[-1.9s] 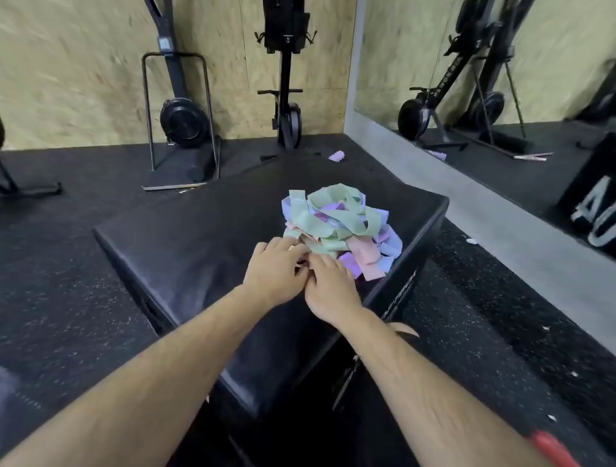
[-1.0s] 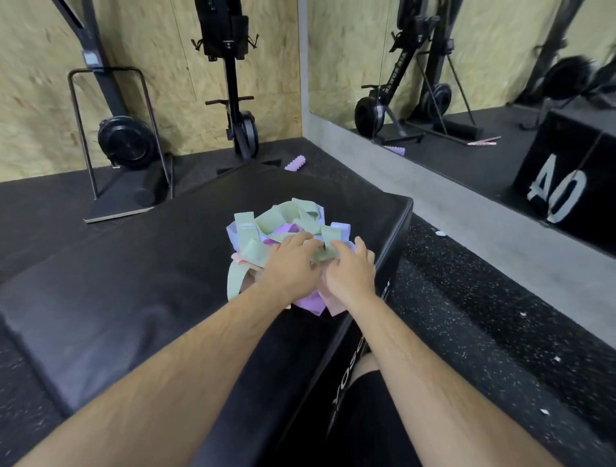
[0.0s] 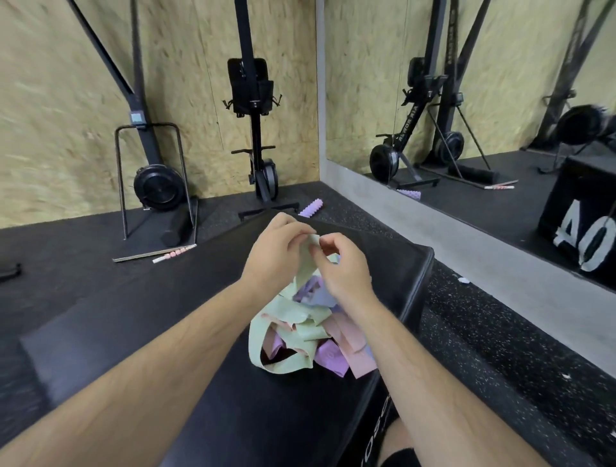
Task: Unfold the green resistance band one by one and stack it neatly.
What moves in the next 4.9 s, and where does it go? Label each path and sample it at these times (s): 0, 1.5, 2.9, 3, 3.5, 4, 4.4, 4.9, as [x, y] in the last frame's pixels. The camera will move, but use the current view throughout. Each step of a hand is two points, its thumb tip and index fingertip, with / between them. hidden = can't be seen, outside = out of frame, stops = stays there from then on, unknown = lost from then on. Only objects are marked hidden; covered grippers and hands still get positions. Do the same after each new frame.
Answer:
green resistance band: [304, 265] [215, 413] [242, 409] [248, 408] [238, 414] stops
green resistance band: [275, 296] [275, 296] [275, 296] [275, 296] [275, 296] [271, 293] [255, 313] [237, 338]
left hand: [298, 234]/[311, 234] [138, 407]/[136, 399] [154, 427]/[159, 424] [157, 428]/[163, 421] [294, 346]/[302, 332] [287, 313]/[296, 300] [232, 341]/[237, 331] [204, 374]/[203, 379]
right hand: [313, 246]/[313, 247] [236, 429]/[260, 419] [302, 391]/[303, 392] [302, 381]/[303, 383] [304, 329]/[306, 310] [296, 335]/[292, 306] [248, 373]/[235, 349] [222, 372]/[217, 347]

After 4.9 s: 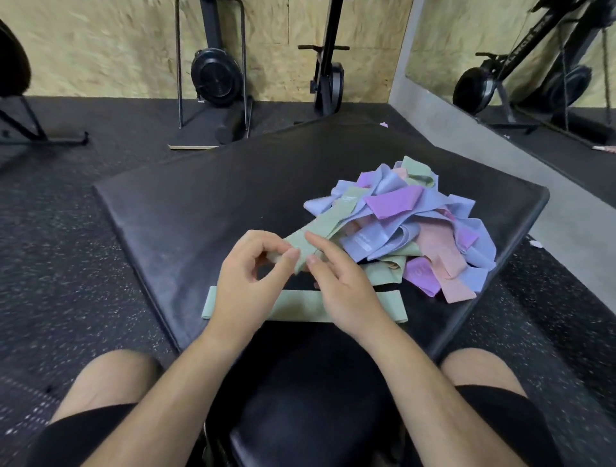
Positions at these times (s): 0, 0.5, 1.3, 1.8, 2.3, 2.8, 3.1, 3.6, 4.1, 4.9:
green resistance band: [320, 229] [264, 246] [205, 258] [199, 243] [291, 282] [306, 300] [303, 302] stops
green resistance band: [383, 272] [383, 272] [383, 272] [383, 272] [383, 272] [383, 272] [383, 272] [383, 272] [383, 272] [302, 246]
left hand: [293, 251]/[293, 256] [232, 268]/[220, 245] [190, 263]/[193, 238] [122, 249]/[101, 224] [205, 267]/[201, 255] [224, 285]/[225, 278] [224, 288]/[222, 282] [220, 294]/[229, 293] [297, 277]/[303, 271] [283, 238]/[286, 231]
right hand: [309, 256]/[304, 229] [311, 239]/[311, 223] [216, 254]/[199, 237] [264, 246]/[273, 248] [368, 281]/[368, 259] [384, 296]/[388, 284] [386, 297]/[388, 285] [384, 298]/[387, 282] [331, 273]/[327, 256] [324, 247]/[325, 221]

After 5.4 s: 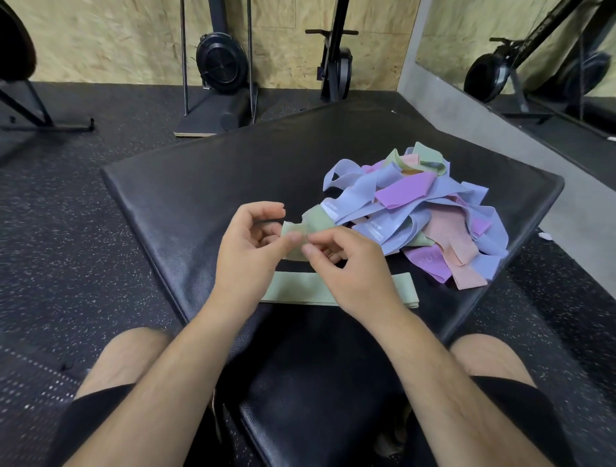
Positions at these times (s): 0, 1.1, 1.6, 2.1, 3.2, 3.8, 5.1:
green resistance band: [308, 229] [250, 225] [257, 225] [313, 279] [363, 303] stops
green resistance band: [421, 240] [421, 240] [421, 240] [421, 240] [421, 240] [425, 215] [443, 78]
left hand: [299, 236]/[283, 211] [186, 202]/[184, 206] [164, 204]/[163, 209] [227, 244]/[218, 248] [263, 262]/[264, 264] [398, 251]/[403, 239] [440, 80]/[435, 70]
right hand: [309, 248]/[307, 247] [311, 245]/[311, 238] [334, 233]/[342, 234] [407, 268]/[408, 255] [416, 260]/[412, 267] [432, 225]/[419, 218] outside

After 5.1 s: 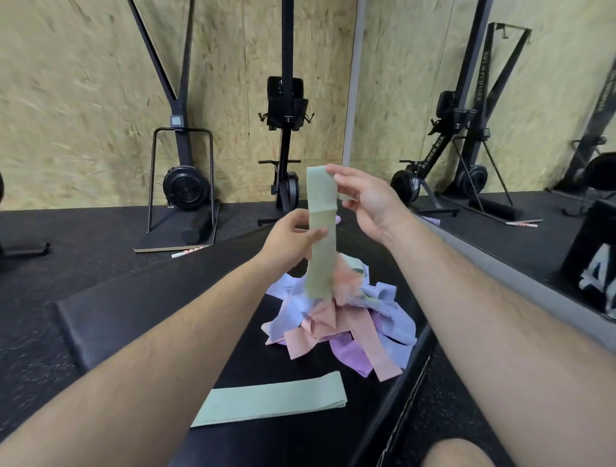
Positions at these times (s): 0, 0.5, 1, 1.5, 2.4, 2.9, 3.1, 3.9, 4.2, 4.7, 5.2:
green resistance band: [321, 231] [281, 244] [229, 424] [215, 466] [189, 462] [215, 461] [225, 461] [234, 432] [240, 427] [234, 434] [239, 444]
left hand: [324, 230]/[321, 222] [290, 216]/[291, 215] [252, 348]/[228, 352] [229, 379]/[228, 385] [170, 372]/[170, 384] [166, 371]/[168, 380] [158, 374]/[160, 383] [166, 377]/[160, 388] [175, 382]/[170, 392] [179, 391]/[164, 393] [174, 405]/[173, 405]
right hand: [336, 180]/[326, 171] [295, 209]/[298, 194] [273, 330]/[270, 350] [235, 392]/[235, 389] [264, 466]/[253, 448] [298, 456]/[300, 450] [308, 436]/[307, 433] [318, 378]/[319, 371] [332, 371]/[332, 358] [330, 374]/[330, 364] [334, 386]/[332, 379]

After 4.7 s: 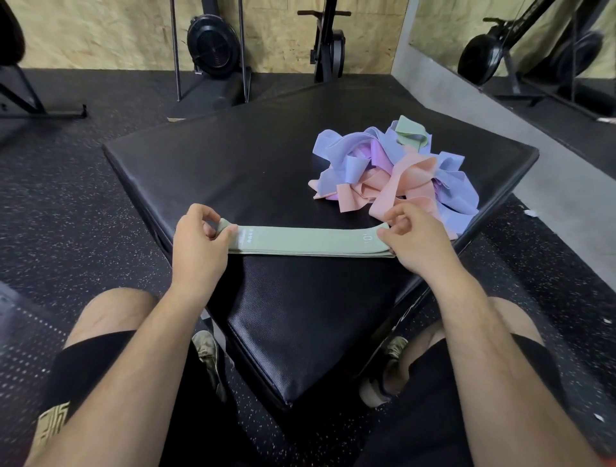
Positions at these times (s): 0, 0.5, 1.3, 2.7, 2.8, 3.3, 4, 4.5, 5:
green resistance band: [304, 240] [312, 247] [433, 159] [433, 159] [433, 159] [433, 159] [433, 159] [433, 159] hidden
green resistance band: [411, 132] [411, 132] [411, 132] [442, 41] [446, 21] [390, 97] [310, 218] [304, 218] [309, 240]
left hand: [233, 224]/[220, 224] [230, 234]/[229, 235] [381, 167]/[383, 165] outside outside outside [283, 143]/[280, 157] [205, 181]/[207, 192] [228, 218]/[226, 221]
right hand: [382, 229]/[384, 220] [384, 241]/[382, 235] [421, 163]/[413, 160] [456, 21]/outside outside outside [300, 204]/[303, 204] [378, 226]/[377, 215] [385, 236]/[386, 223]

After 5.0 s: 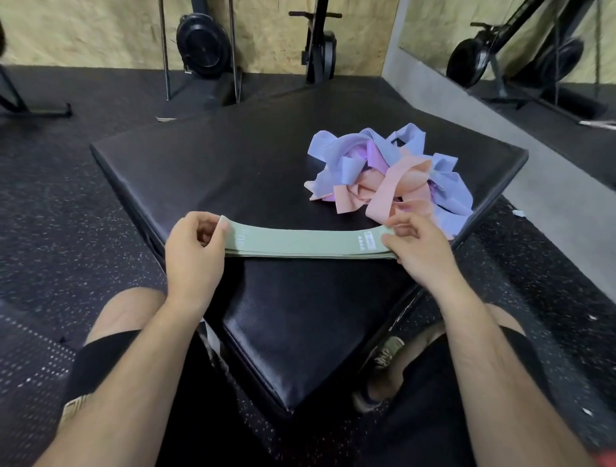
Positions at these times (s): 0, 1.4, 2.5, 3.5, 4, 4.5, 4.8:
green resistance band: hidden hidden [429, 171] [437, 90] [415, 83] [345, 132] [339, 120]
pile of pastel resistance bands: [437, 135] [437, 135] [407, 165] [394, 173] [394, 173] [404, 173] [416, 169]
left hand: [224, 220]/[222, 223] [408, 184]/[412, 176] [378, 159]/[381, 137] [429, 93]/[428, 87] [404, 62]/[406, 50] [325, 118]/[311, 113] [337, 103]/[325, 96]
right hand: [383, 238]/[384, 224] [447, 181]/[436, 176] [430, 172]/[426, 178] [434, 146]/[435, 137] [426, 134]/[427, 126] [372, 156]/[365, 145] [341, 129]/[337, 94]

